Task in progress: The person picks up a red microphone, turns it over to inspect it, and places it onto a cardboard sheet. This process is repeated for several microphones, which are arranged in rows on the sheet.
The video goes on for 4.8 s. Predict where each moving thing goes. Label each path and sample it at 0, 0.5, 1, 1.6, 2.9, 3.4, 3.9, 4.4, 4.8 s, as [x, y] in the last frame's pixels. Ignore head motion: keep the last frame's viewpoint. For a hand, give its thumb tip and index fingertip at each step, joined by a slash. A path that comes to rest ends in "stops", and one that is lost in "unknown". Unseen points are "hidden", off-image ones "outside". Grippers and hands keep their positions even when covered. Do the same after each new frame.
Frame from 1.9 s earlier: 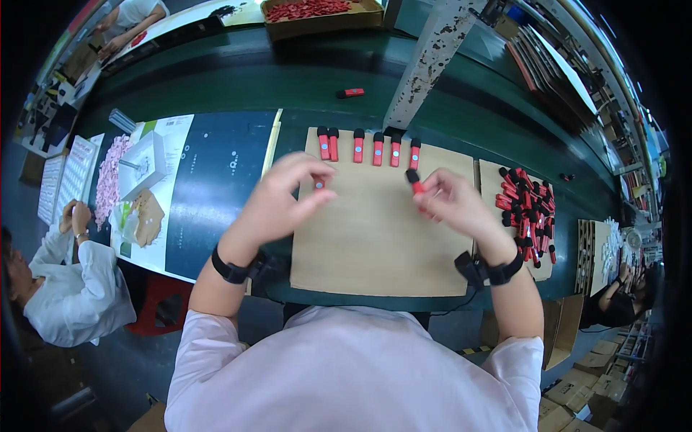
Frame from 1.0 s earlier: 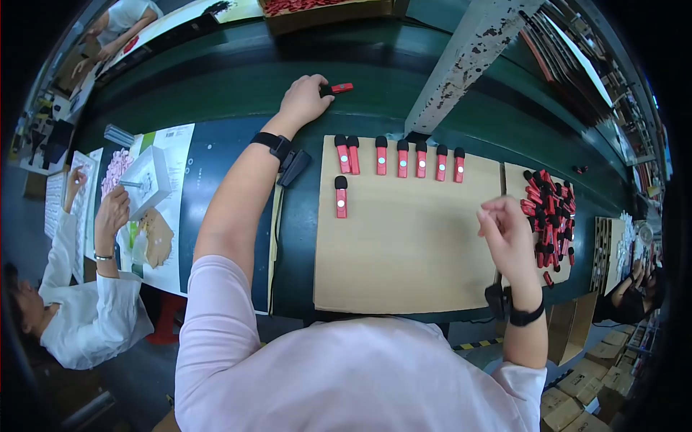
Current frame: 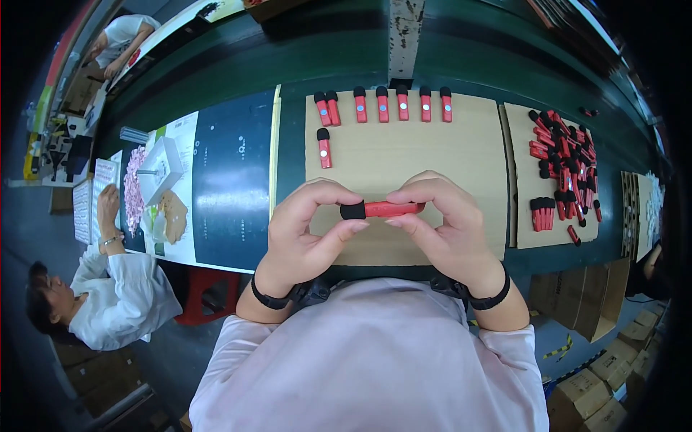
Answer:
red microphone with black foam tip: [381, 210] [387, 217] [385, 217] [386, 219] [466, 109] stops
red microphone with black foam tip: [585, 111] [585, 111] [585, 111] [585, 111] [585, 111] [585, 111] [532, 81] [526, 85] [517, 90]
left hand: [358, 224]/[351, 202] [378, 230]/[376, 199] [374, 226]/[378, 203] [372, 235]/[364, 201] [273, 139]/[275, 136] [269, 143]/[272, 142] [263, 146]/[264, 142] [259, 150]/[259, 147] [251, 159]/[254, 154]
right hand: [390, 225]/[391, 195] [405, 231]/[409, 203] [403, 232]/[408, 200] [393, 231]/[398, 204] [468, 98]/[474, 96] [476, 93]/[483, 87] [534, 85]/[538, 84] [530, 96]/[531, 87] [511, 117]/[508, 108]

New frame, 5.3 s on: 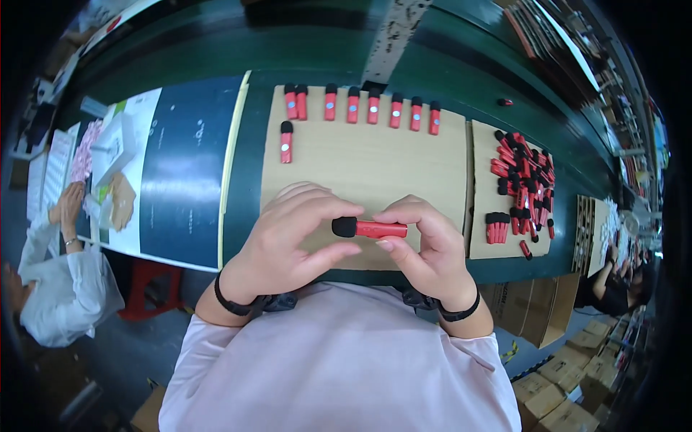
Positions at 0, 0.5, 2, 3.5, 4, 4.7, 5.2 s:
red microphone with black foam tip: [370, 228] [318, 241] [323, 233] [339, 231] [351, 235] [453, 126] [450, 125]
left hand: [348, 248]/[348, 208] [346, 252]/[344, 221] [350, 250]/[349, 224] [336, 242]/[330, 215] [330, 237]/[340, 221] [219, 192]/[217, 183] [201, 166]/[202, 161]
right hand: [377, 245]/[380, 218] [355, 254]/[364, 225] [359, 252]/[370, 223] [367, 240]/[371, 215] [368, 245]/[367, 223] [448, 128]/[461, 137] [448, 128]/[459, 136]

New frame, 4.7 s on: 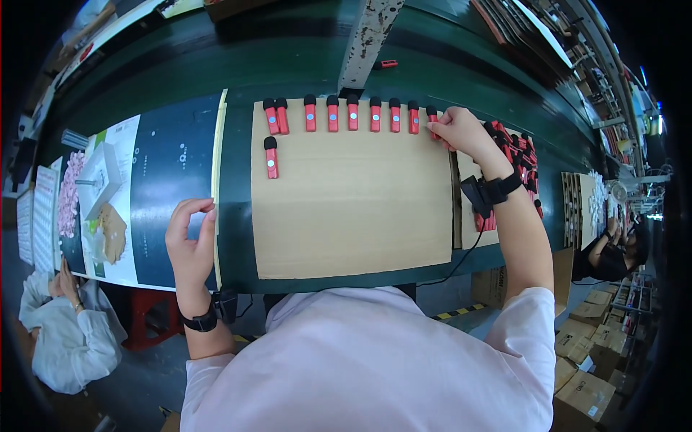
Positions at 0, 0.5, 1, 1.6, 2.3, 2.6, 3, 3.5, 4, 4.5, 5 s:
red microphone with black foam tip: [386, 65] [386, 65] [363, 62] [338, 59] [274, 144] [334, 289] [336, 313] [339, 307] [334, 286] [334, 286] [315, 218]
left hand: [210, 213]/[208, 204] [189, 189]/[189, 184] [258, 71]/[256, 69] [336, 70]/[331, 62] [263, 146]/[262, 129] [311, 285]/[306, 266] [347, 319]/[333, 290] [349, 320]/[338, 289] [332, 293]/[327, 269] [328, 289]/[328, 273] [267, 193]/[259, 173]
right hand: [428, 124]/[442, 131] [428, 124]/[439, 131] [455, 170]/[454, 159] [477, 239]/[478, 231] [411, 243]/[409, 229] [354, 281]/[356, 256] [347, 306]/[355, 288] [347, 305]/[355, 290] [346, 287]/[353, 267] [351, 291]/[356, 264] [338, 224]/[335, 208]

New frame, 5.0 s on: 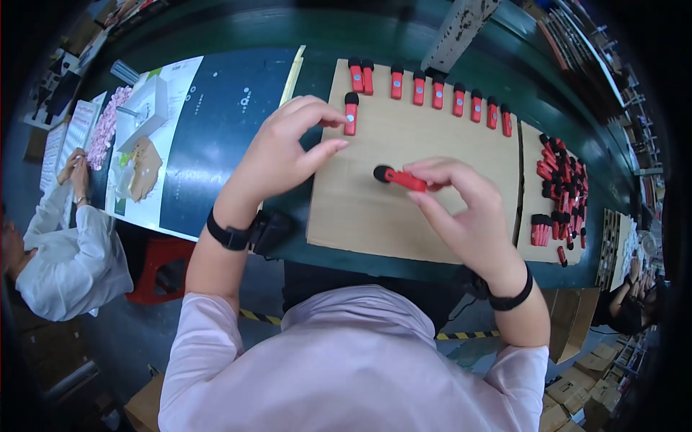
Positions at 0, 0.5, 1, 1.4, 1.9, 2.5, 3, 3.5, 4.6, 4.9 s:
red microphone with black foam tip: [400, 178] [375, 135] [376, 119] stops
red microphone with black foam tip: [534, 229] [534, 229] [534, 229] [534, 229] [534, 229] [476, 258] [416, 266] [403, 266] [398, 239] [408, 162]
left hand: [342, 147]/[339, 123] [333, 121]/[330, 106] [335, 129]/[336, 114] [310, 119]/[313, 103] [304, 171]/[304, 153] [424, 268]/[428, 236] [402, 281]/[412, 252] [394, 277]/[405, 254] [389, 251]/[395, 218] [339, 176]/[334, 140]
right hand: [418, 193]/[419, 176] [387, 153]/[381, 137] [387, 148]/[382, 130] [450, 225]/[457, 208] [531, 242]/[539, 239] [480, 264]/[498, 259] [425, 275]/[442, 256] [416, 276]/[433, 258] [424, 259]/[427, 230] [428, 178]/[424, 160]

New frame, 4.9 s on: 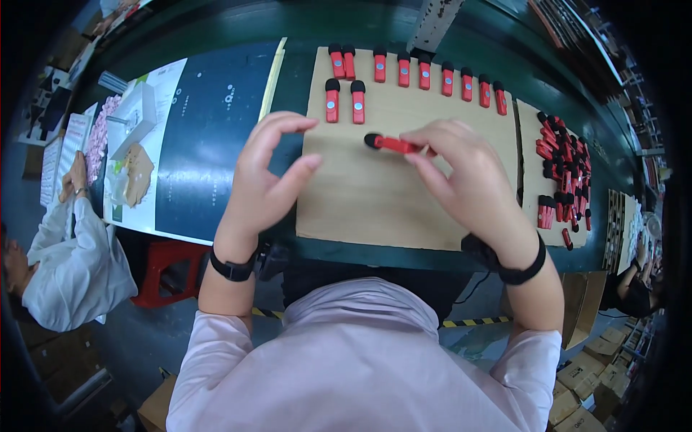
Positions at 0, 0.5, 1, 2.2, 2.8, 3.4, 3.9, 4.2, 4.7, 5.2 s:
red microphone with black foam tip: [394, 144] [382, 113] [380, 100] stops
red microphone with black foam tip: [542, 212] [542, 212] [542, 212] [534, 211] [431, 248] [418, 239] [414, 244] [416, 246] [410, 242] [418, 131]
red microphone with black foam tip: [546, 212] [546, 212] [546, 212] [544, 209] [445, 236] [481, 245] [476, 266] [476, 266] [469, 271] [452, 156]
left hand: [322, 164]/[314, 127] [308, 133]/[304, 102] [295, 137]/[293, 104] [363, 214]/[361, 181] [423, 255]/[433, 204] [404, 245]/[410, 222] [404, 260]/[409, 228] [407, 257]/[417, 229] [407, 252]/[416, 228] [331, 178]/[323, 144]
right hand: [417, 160]/[411, 141] [392, 137]/[398, 124] [423, 155]/[431, 141] [533, 219]/[545, 210] [439, 259]/[453, 230] [460, 252]/[454, 210] [432, 257]/[441, 234] [433, 256]/[441, 234] [426, 254]/[432, 229] [435, 143]/[430, 124]

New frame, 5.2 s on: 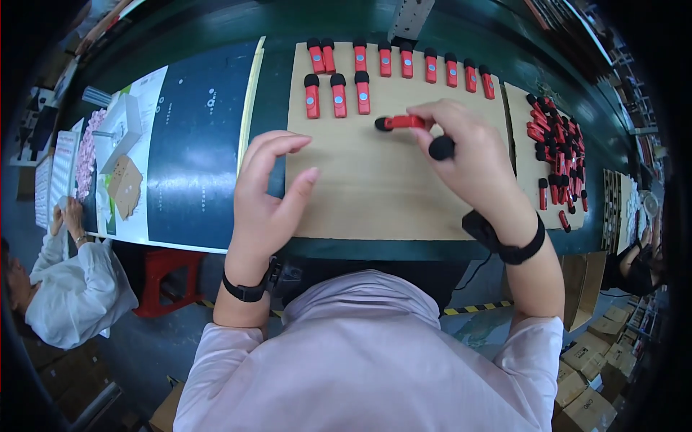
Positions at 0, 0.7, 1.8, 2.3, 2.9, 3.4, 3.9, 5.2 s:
red microphone with black foam tip: [401, 122] [386, 96] stops
red microphone with black foam tip: [438, 145] [403, 126] [461, 236] [463, 236] [388, 228] [392, 236] [389, 244] [414, 155]
red microphone with black foam tip: [311, 96] [295, 99] [307, 96] stops
left hand: [316, 176]/[305, 143] [309, 151]/[299, 117] [308, 121]/[306, 97] [304, 122]/[302, 94] [361, 243]/[370, 213] [375, 249]/[377, 220] [381, 254]/[386, 228] [317, 190]/[315, 164]
right hand: [420, 133]/[414, 114] [402, 120]/[404, 105] [434, 223]/[439, 213] [440, 227]/[443, 214] [395, 244]/[391, 217] [400, 252]/[409, 225] [397, 254]/[406, 231] [428, 174]/[422, 152]

